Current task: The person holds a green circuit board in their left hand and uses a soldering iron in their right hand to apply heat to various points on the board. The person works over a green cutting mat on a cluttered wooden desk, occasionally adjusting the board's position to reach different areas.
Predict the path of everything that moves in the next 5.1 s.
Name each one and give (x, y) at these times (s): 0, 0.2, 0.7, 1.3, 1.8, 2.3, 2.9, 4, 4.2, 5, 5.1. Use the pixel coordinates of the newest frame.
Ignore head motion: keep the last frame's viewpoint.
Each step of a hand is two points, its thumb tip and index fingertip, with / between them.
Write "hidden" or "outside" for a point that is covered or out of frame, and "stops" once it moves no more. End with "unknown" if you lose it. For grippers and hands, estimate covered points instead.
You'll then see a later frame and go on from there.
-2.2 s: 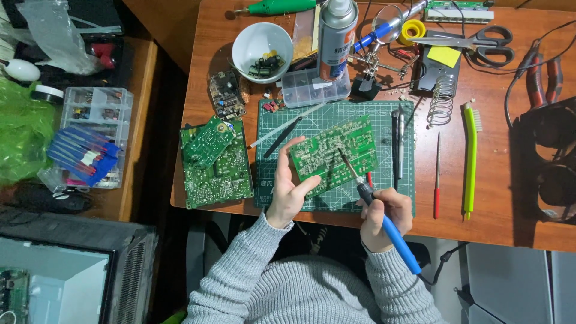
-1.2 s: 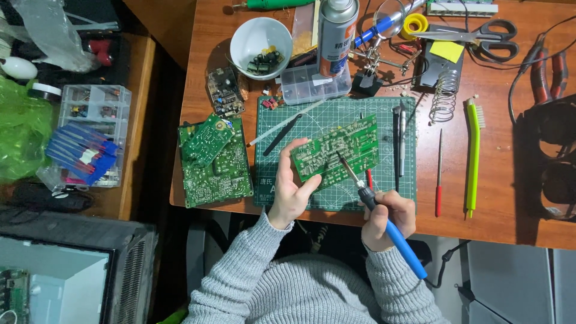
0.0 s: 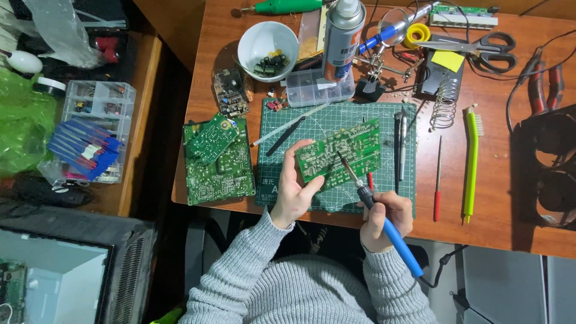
blue-handled soldering iron: (379, 213) (381, 214) (379, 213) (381, 215) (379, 213) (379, 213) (379, 213) (379, 212) (379, 211) (396, 180) (396, 177)
left hand: (317, 173)/(305, 139) (317, 173)/(305, 139) (316, 173)/(305, 139) (317, 174)/(305, 140) (317, 173)/(304, 139) (316, 173)/(302, 138) (316, 174)/(303, 138) (316, 172)/(303, 136) (316, 170)/(304, 133) (321, 159)/(320, 119) (320, 157)/(319, 118)
right hand: (379, 202)/(379, 199) (384, 203)/(382, 200) (380, 199)/(378, 197) (381, 200)/(381, 199) (378, 199)/(378, 197) (379, 201)/(379, 197) (377, 199)/(377, 196) (379, 198)/(379, 197) (376, 196)/(377, 196) (387, 171)/(386, 167) (388, 168)/(386, 165)

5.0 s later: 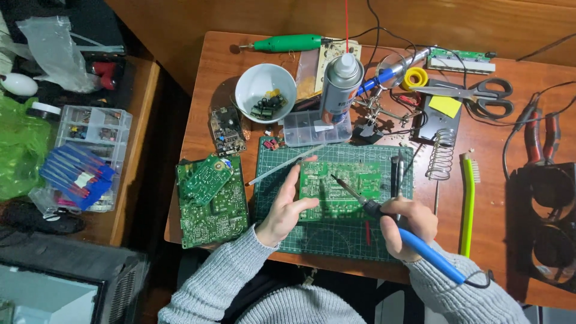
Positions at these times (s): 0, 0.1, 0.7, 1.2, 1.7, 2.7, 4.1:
blue-handled soldering iron: (394, 226) (395, 222) (403, 224) (401, 221) (408, 214) (400, 213) (405, 211)
left hand: (317, 200)/(316, 157) (317, 197)/(316, 155) (317, 189)/(308, 155) (321, 189)/(310, 151) (326, 192)/(312, 143) (325, 184)/(311, 142) (325, 183)/(311, 143)
right hand: (385, 216)/(384, 210) (386, 212)/(385, 208) (393, 212)/(392, 212) (386, 206)/(388, 207) (393, 196)/(394, 204) (389, 198)/(392, 206) (390, 197)/(390, 198)

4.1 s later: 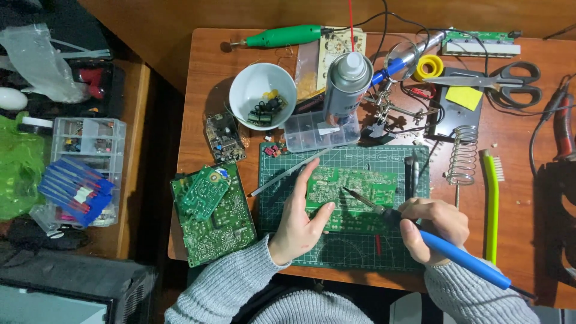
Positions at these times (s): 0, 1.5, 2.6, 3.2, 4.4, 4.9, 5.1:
right hand: (404, 220)/(403, 219) (405, 225)/(405, 225) (405, 225)/(405, 225) (399, 220)/(395, 227) (404, 226)/(403, 226) stops

